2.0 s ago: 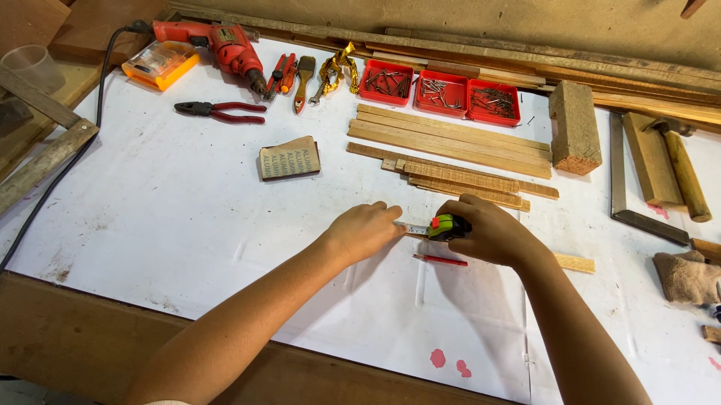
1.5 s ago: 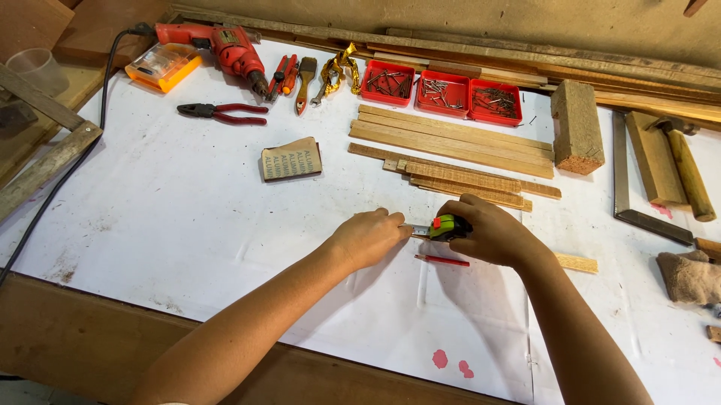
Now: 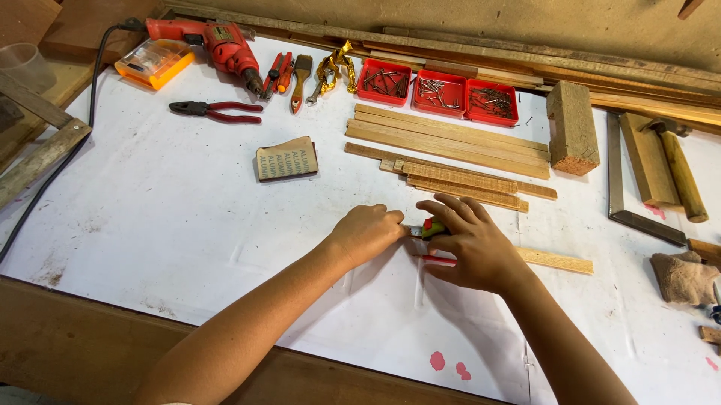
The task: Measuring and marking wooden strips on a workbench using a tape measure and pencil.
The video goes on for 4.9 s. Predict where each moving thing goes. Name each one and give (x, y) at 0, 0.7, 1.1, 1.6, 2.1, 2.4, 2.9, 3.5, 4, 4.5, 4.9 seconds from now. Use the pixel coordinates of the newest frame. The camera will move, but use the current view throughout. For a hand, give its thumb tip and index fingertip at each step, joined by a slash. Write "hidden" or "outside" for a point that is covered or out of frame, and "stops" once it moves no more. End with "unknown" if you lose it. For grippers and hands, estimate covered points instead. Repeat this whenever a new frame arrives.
black and green tape measure: (435, 228) (443, 228) (445, 227) (441, 237) (437, 237) (439, 240) (435, 243) (432, 245) (434, 245) (433, 241) (432, 229)
short red pencil: (437, 260) (439, 215) (444, 189) (426, 204) (424, 204) (425, 206) (425, 209) (425, 207) (426, 209) hidden hidden
light wooden strip: (496, 251) (483, 248) (480, 244) (480, 245) (475, 244) (476, 247) (475, 246) (474, 245) (476, 247) (495, 252) (503, 252)
left hand: (388, 233)/(393, 237) (386, 233)/(399, 235) (388, 231)/(399, 235) (385, 231)/(392, 236) (382, 230)/(390, 233) (382, 230)/(384, 234) (381, 229)/(380, 236) (381, 229)/(380, 236) (383, 230)/(382, 236) (386, 228)/(395, 231) (393, 229)/(404, 221)
right hand: (428, 267)/(431, 255) (437, 223)/(437, 217) (436, 194)/(435, 188) (424, 202)/(419, 205) (420, 210)/(416, 209) (419, 213)/(417, 211) (420, 217)/(417, 214) (418, 215)/(416, 212) (420, 218)/(418, 214) (425, 260)/(423, 230) (430, 245)/(428, 222)

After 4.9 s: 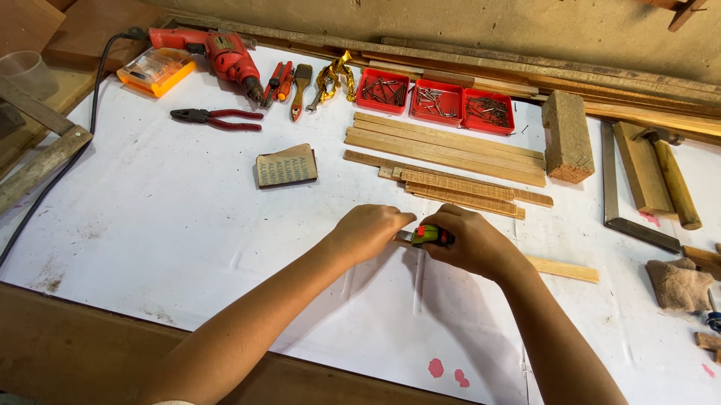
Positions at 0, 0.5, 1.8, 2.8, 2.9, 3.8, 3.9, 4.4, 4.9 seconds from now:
black and green tape measure: (431, 235) (444, 222) (437, 192) stops
light wooden strip: (501, 258) (559, 271) (559, 271) (499, 271) (498, 270) (499, 277) stops
metal try square with dark handle: (612, 204) (612, 204) (612, 204) (612, 204) (612, 204) (612, 204) (612, 204) (623, 183) (620, 184)
left hand: (393, 234)/(404, 227) (432, 239)/(431, 207) (459, 247)/(457, 228) (399, 260)/(391, 252) (397, 260)/(390, 251) (608, 226)/(613, 213) (619, 221)/(628, 208) (614, 228)/(613, 207) (615, 228)/(611, 214)
right hand: (429, 250)/(427, 227) (439, 238)/(438, 210) (466, 243)/(467, 222) (464, 273)/(461, 257) (460, 271)/(460, 256) (651, 236)/(655, 216) (652, 234)/(654, 216) (637, 235)/(638, 214) (632, 236)/(633, 217)

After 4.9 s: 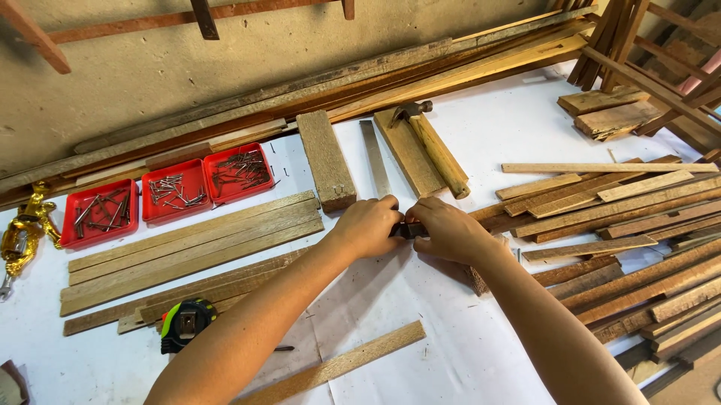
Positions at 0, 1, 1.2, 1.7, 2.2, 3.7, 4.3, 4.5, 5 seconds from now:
light wooden strip: (319, 375) (319, 375) (319, 375) (319, 375) (319, 375) outside outside outside outside
metal try square with dark handle: (385, 196) (334, 344) (327, 367) (250, 362) (210, 341) outside outside outside outside
left hand: (402, 243)/(395, 229) outside/(330, 387) (324, 400)/(311, 390) (242, 356)/(303, 352) (220, 354)/(243, 351) outside outside outside outside
right hand: (418, 245)/(411, 223) (369, 404)/(359, 368) outside/(350, 391) outside outside/(220, 388) outside outside outside outside

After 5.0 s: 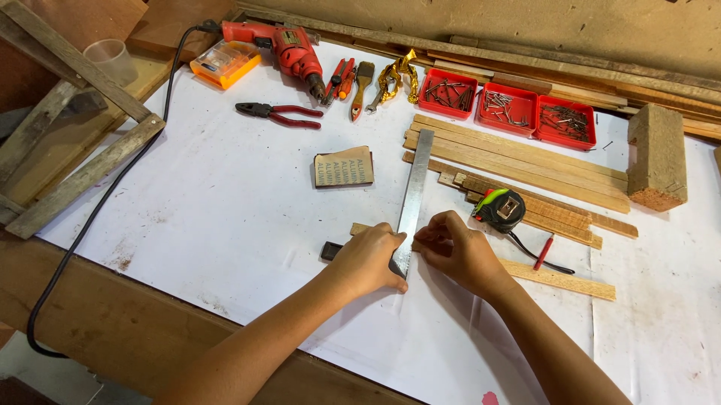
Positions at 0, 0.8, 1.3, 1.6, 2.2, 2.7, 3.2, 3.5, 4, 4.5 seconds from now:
short red pencil: (544, 252) (544, 252) (544, 252) (544, 252) (544, 252) (544, 252) (544, 252) (544, 252) (522, 238) (497, 224)
light wooden strip: (484, 262) (483, 268) (485, 265) (484, 264) (484, 259) (482, 247) stops
left hand: (404, 294)/(400, 244) (357, 231)/(369, 224) (396, 258)/(399, 238) (404, 259)/(402, 238) (396, 242)/(401, 224) (396, 236)/(396, 227) (457, 239)/(457, 227) (521, 257)/(517, 244) (531, 249)/(529, 245) (480, 220)/(465, 204)
right hand: (419, 250)/(434, 230) (417, 248)/(426, 231) (419, 252)/(428, 234) (418, 251)/(426, 234) (418, 246)/(428, 232) (422, 241)/(436, 230) (495, 232)/(499, 223) (547, 251)/(542, 242) (551, 260)/(553, 253) (480, 233)/(485, 221)

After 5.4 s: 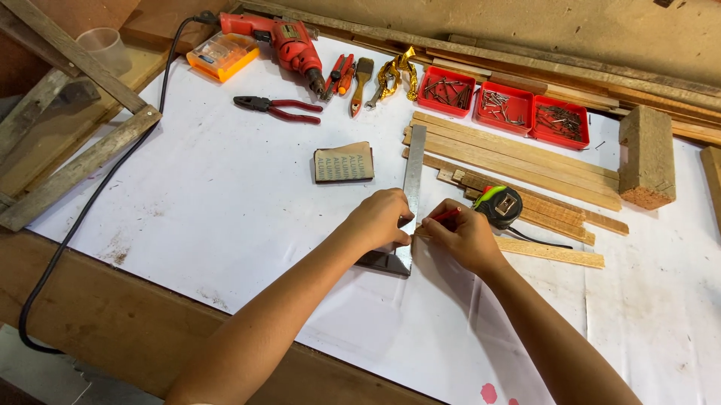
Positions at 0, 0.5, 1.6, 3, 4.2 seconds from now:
short red pencil: (444, 217) (440, 215) (440, 214) (445, 214) (478, 227)
left hand: (405, 242)/(406, 221) (405, 244)/(408, 218) (406, 244)/(408, 218) (407, 244)/(410, 220) (404, 262)/(386, 244)
right hand: (427, 222)/(431, 225) (422, 225)/(427, 228) (422, 224)/(427, 228) (426, 222)/(430, 226) (460, 223)/(452, 219)

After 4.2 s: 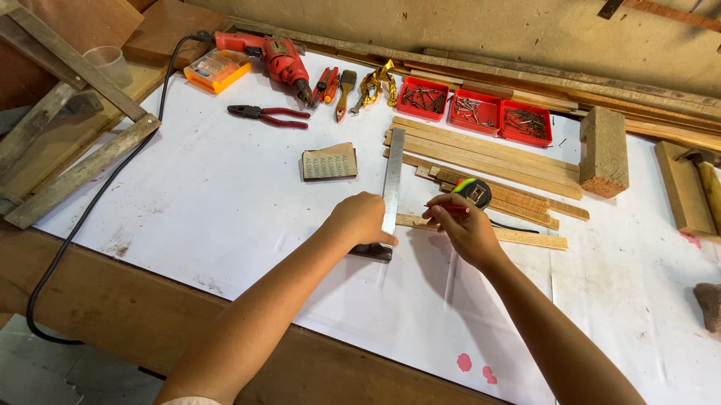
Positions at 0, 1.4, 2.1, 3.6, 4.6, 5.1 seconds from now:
short red pencil: (449, 208) (428, 216) (436, 207) (315, 189) (315, 198) (315, 198)
light wooden strip: (448, 226) (448, 226) (448, 226) (448, 226) (448, 226) (463, 243)
metal try square with dark handle: (390, 211) (409, 208) (416, 197) (276, 169) (279, 197) (279, 197)
left hand: (387, 247)/(370, 232) (384, 262)/(389, 241) (387, 254)/(393, 229) (295, 213)/(295, 197) (423, 233)/(424, 222) (453, 243)/(453, 240)
right hand: (436, 208)/(429, 206) (412, 223)/(419, 210) (420, 216)/(423, 198) (304, 204)/(298, 175) (464, 227)/(460, 215) (511, 259)/(507, 251)

